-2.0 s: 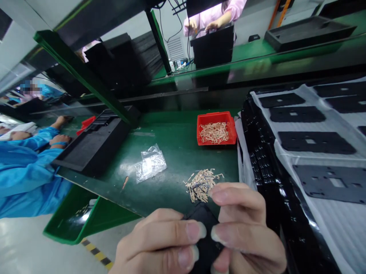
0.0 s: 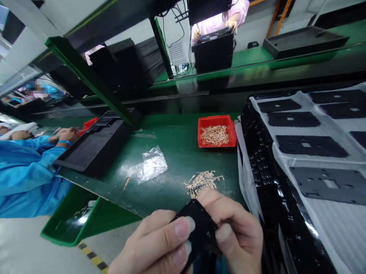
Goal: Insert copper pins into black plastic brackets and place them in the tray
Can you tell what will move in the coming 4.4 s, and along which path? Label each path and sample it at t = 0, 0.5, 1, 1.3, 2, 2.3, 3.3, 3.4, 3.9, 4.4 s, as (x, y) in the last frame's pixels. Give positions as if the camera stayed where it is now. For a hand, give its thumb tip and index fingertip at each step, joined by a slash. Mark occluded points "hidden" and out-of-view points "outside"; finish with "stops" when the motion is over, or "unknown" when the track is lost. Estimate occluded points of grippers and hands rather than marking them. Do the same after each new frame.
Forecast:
black plastic bracket: (196, 230) (189, 214) (190, 226) (198, 222) (185, 205) (186, 209) (201, 237) (201, 240) (201, 237) (196, 244)
right hand: (218, 234)/(206, 240) (202, 208)/(201, 225) (221, 213)/(207, 228) (221, 221)/(215, 231) (192, 202)/(194, 210) (193, 206)/(193, 217) (233, 229)/(220, 220) (232, 231)/(221, 221) (223, 254)/(215, 250) (201, 238)/(207, 238)

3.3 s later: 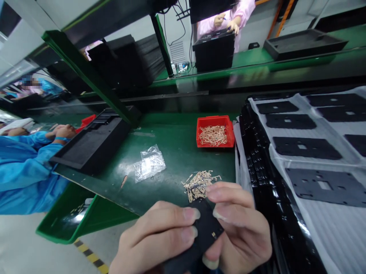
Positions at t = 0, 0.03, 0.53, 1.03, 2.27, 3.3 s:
black plastic bracket: (196, 236) (196, 238) (195, 236) (191, 242) (191, 262) (194, 244)
left hand: outside/(193, 237) outside/(192, 240) outside/(186, 249) outside/(197, 239) outside/(187, 257) (190, 273)/(183, 257)
right hand: (228, 228)/(215, 219) (226, 230)/(216, 220) (217, 252)/(209, 248) (196, 236)/(202, 237) (231, 251)/(208, 253) (217, 257)/(212, 243)

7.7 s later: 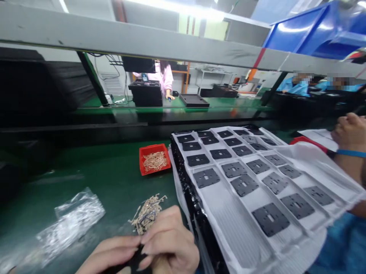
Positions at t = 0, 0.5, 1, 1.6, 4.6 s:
black plastic bracket: (136, 261) (114, 222) (105, 219) (115, 228) (126, 230)
right hand: (152, 243)/(145, 256) (120, 222)/(118, 208) (117, 213)/(110, 220) (127, 223)/(118, 233) (131, 221)/(136, 228)

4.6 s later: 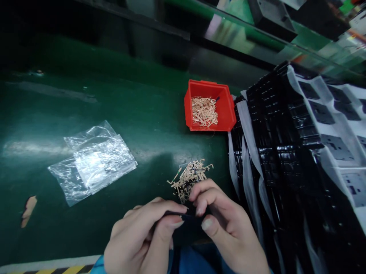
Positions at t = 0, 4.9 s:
left hand: (176, 209)/(189, 212) (312, 116)/(299, 105)

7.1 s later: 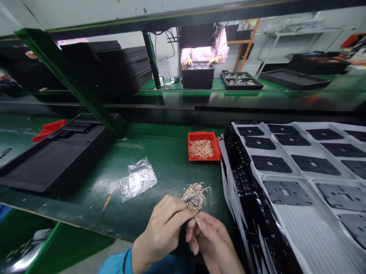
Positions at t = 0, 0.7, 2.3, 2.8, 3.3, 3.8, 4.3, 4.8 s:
black plastic bracket: (287, 193) (287, 193) (287, 193) (307, 201) (187, 205) (196, 202) (198, 201) (199, 204)
small copper pin: (196, 215) (161, 206) hidden hidden hidden hidden hidden hidden
left hand: (187, 216)/(197, 215) (154, 189)/(158, 196) (282, 201)/(280, 186) (304, 208)/(305, 198) (187, 200)/(189, 194) (193, 206)/(201, 196) (197, 205)/(204, 196) (193, 198)/(203, 198)
right hand: (197, 217)/(188, 232) (167, 219)/(159, 221) unknown

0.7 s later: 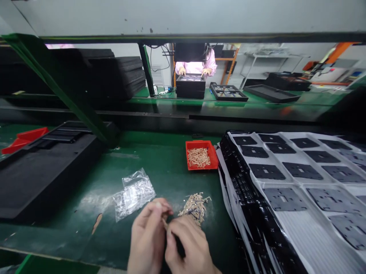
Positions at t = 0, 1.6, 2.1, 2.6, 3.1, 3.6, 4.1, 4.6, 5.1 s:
black plastic bracket: (284, 199) (284, 199) (306, 207) (195, 220) (203, 217) (205, 215) (207, 218) (206, 217) (201, 222)
left hand: (157, 204)/(162, 212) (283, 208)/(280, 193) (304, 214)/(305, 205) (196, 215)/(196, 208) (201, 221)/(208, 209) (205, 219)/(211, 209) (202, 212)/(210, 211) (195, 208)/(203, 212) (199, 209)/(199, 224)

